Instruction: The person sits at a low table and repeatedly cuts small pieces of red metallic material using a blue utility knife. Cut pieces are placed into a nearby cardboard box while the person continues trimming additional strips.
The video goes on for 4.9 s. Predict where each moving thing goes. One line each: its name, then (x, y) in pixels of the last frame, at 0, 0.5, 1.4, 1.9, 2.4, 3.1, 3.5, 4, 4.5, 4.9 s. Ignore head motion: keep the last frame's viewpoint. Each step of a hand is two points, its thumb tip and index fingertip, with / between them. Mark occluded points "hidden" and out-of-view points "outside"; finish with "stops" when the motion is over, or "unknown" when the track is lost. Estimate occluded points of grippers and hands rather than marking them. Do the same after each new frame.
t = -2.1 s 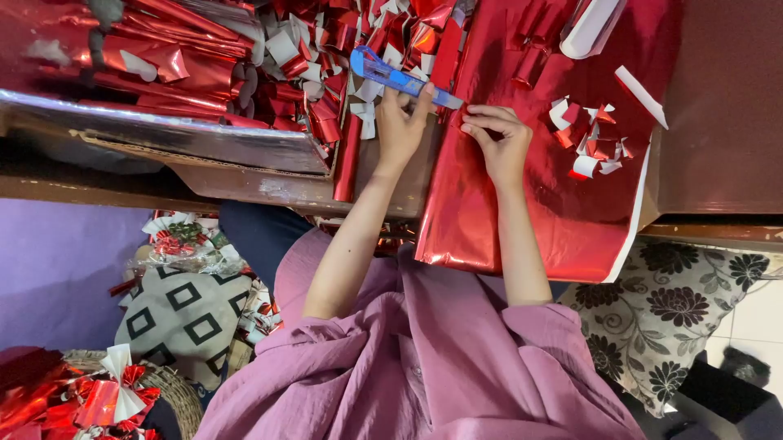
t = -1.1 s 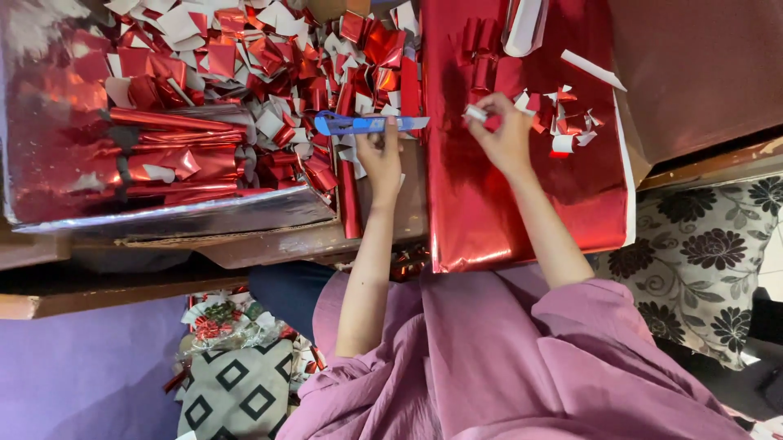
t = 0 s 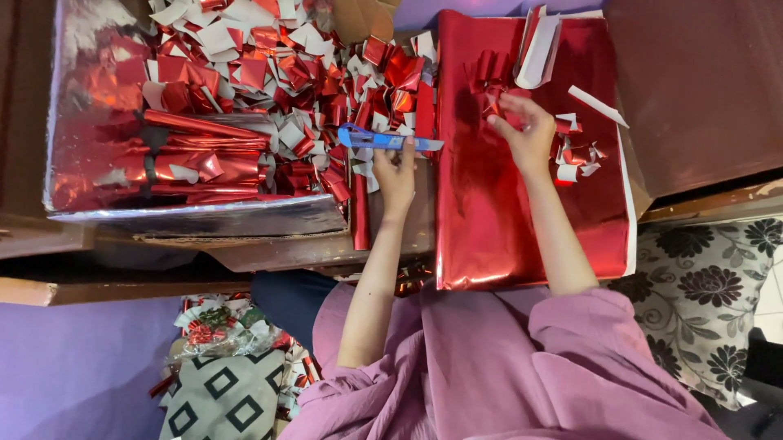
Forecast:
blue utility knife: (387, 142) (398, 140) (419, 159) (421, 159) (416, 159) (395, 143) stops
small red foil piece: (493, 103) (467, 149) (452, 156) (453, 161) (452, 156) (451, 153) (452, 154) stops
left hand: (411, 137)/(402, 136) (411, 135)/(416, 122) (445, 159)/(437, 147) (443, 158)/(437, 147) (440, 156)/(432, 146) (404, 138)/(420, 139) (399, 138)/(409, 146) (411, 139)/(416, 140) (407, 140)/(413, 143) (407, 140)/(411, 146)
right hand: (486, 119)/(500, 96) (463, 152)/(484, 145) (454, 160)/(457, 152) (457, 159)/(453, 149) (463, 152)/(465, 139) (451, 158)/(454, 151) stops

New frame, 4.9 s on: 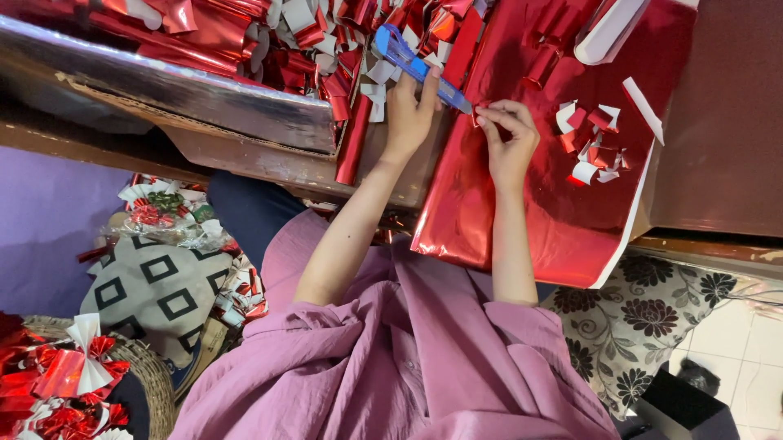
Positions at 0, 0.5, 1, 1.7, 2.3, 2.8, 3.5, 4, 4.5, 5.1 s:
left hand: (436, 73)/(437, 82) (438, 75)/(439, 88) (437, 74)/(438, 87) (439, 72)/(439, 86) (440, 74)/(441, 88) (425, 69)/(430, 76) (429, 71)/(435, 72) (441, 73)/(442, 80) (449, 78)/(450, 82) (430, 68)/(438, 64)
right hand: (479, 114)/(479, 107) (482, 114)/(478, 109) (480, 114)/(485, 105) (477, 116)/(483, 106) (475, 117)/(481, 108) (478, 113)/(481, 111) (484, 111)/(484, 106) (478, 114)/(480, 109) (478, 115)/(480, 110) (480, 122)/(493, 92)

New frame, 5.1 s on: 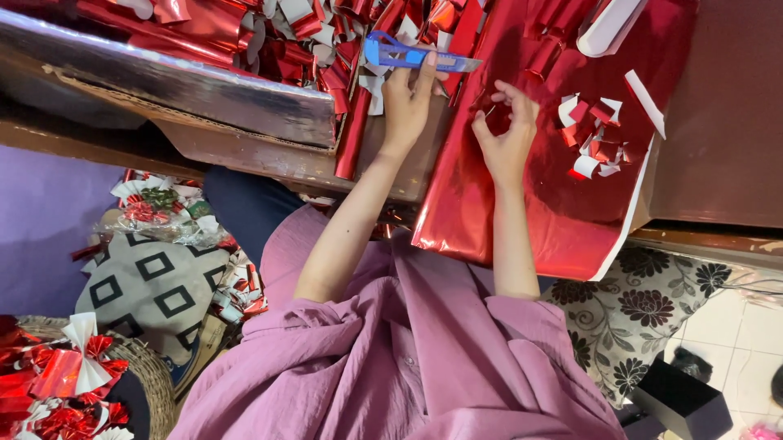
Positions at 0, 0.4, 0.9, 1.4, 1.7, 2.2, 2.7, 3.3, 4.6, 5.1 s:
blue utility knife: (417, 57) (421, 58) (422, 59) (421, 55) (420, 57) (422, 55) (421, 57) (427, 60) (448, 99) (447, 100)
small red foil piece: (485, 108) (484, 106) (598, 106) (599, 111) stops
small red foil piece: (542, 59) (542, 59) (542, 59) (542, 59) (541, 53) (542, 61) (539, 70) (503, 100) (489, 107) (484, 110)
left hand: (432, 60)/(440, 56) (434, 62)/(442, 57) (434, 60)/(440, 58) (435, 59)/(442, 67) (435, 58)/(442, 69) (436, 58)/(443, 73) (435, 59)/(442, 62) (443, 60)/(448, 59) (474, 114)/(475, 89) (474, 113)/(475, 90)
right hand: (482, 115)/(495, 85) (488, 113)/(492, 91) (597, 112)/(622, 94) (558, 70)/(574, 42) (537, 67)/(544, 47) (534, 71)/(544, 56) (541, 81)/(556, 71) (497, 104)/(517, 86) (471, 115)/(485, 99) (474, 113)/(482, 102)

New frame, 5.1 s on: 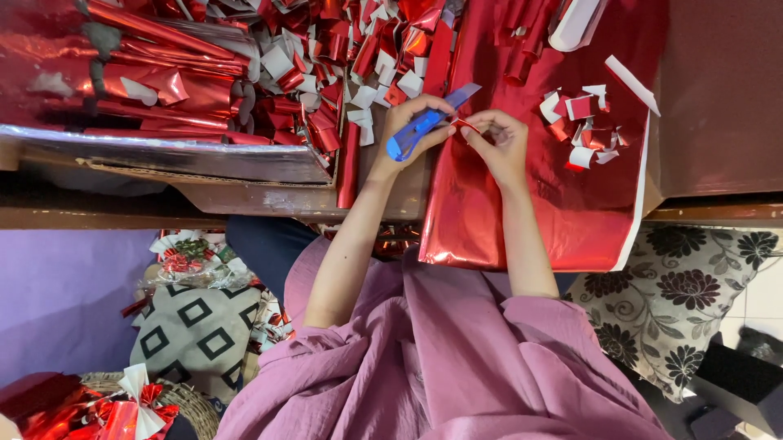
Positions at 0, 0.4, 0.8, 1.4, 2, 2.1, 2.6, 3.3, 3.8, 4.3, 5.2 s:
blue utility knife: (428, 122) (432, 124) (421, 116) (398, 93) (391, 95) (393, 94) (397, 88) stops
left hand: (456, 129)/(452, 109) (458, 137)/(455, 112) (454, 124)/(447, 103) (400, 83)/(424, 80) (397, 87)/(411, 101) (400, 87)/(415, 105) (416, 87)/(414, 83) (418, 89)/(416, 85) (416, 89)/(412, 81) (421, 91)/(419, 89) (420, 90)/(417, 90)
right hand: (458, 128)/(464, 117) (456, 130)/(459, 126) (458, 128)/(458, 122) (458, 120)/(462, 110) (467, 114)/(466, 111) (467, 114)/(465, 109) (462, 116)/(468, 111) stops

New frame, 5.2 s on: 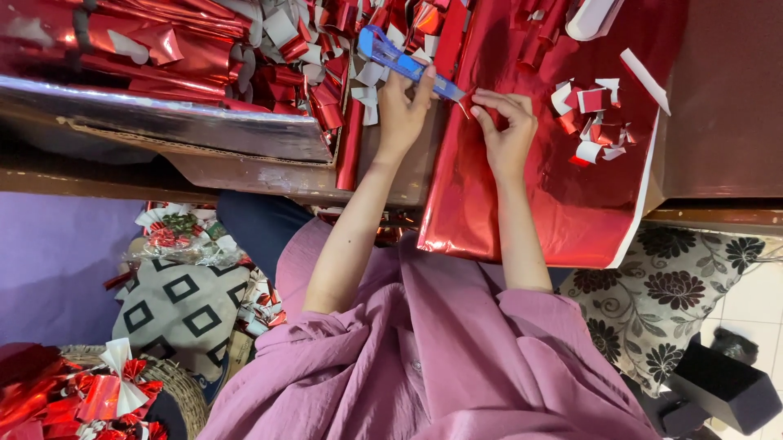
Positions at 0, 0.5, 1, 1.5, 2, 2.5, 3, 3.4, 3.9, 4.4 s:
small red foil piece: (469, 106) (468, 106) (469, 105) (471, 102) (480, 109) (600, 90) (632, 85) (618, 100) (614, 108) (616, 112)
right hand: (471, 104)/(473, 97) (471, 105)/(472, 99) (474, 106)/(471, 101) (476, 105)/(474, 102) (476, 116)/(478, 95) (597, 81)/(607, 92) (636, 85)/(633, 95) (617, 97)/(619, 99) (592, 83)/(593, 84) (523, 72)/(530, 48)

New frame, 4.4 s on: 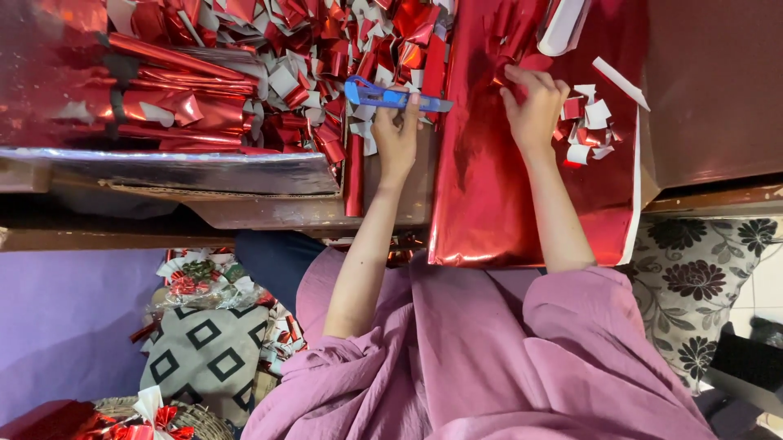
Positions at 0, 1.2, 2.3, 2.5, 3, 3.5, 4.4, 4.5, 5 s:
blue utility knife: (395, 98) (425, 126) (429, 126) (429, 129) (431, 131) (428, 130) (399, 99) stops
small red foil piece: (504, 73) (460, 130) (462, 130) (464, 128) (460, 138) (454, 141) (480, 106) stops
left hand: (414, 99)/(410, 92) (454, 126)/(446, 113) (456, 132)/(450, 112) (454, 130)/(450, 118) (458, 138)/(453, 122) (456, 133)/(447, 123) (405, 98)/(412, 76) (401, 96)/(415, 79) (410, 96)/(425, 98)
right hand: (505, 90)/(507, 68) (454, 136)/(469, 110) (455, 133)/(467, 117) (453, 134)/(461, 116) (455, 131)/(458, 126) (445, 137)/(449, 131) (485, 111)/(490, 96) stops

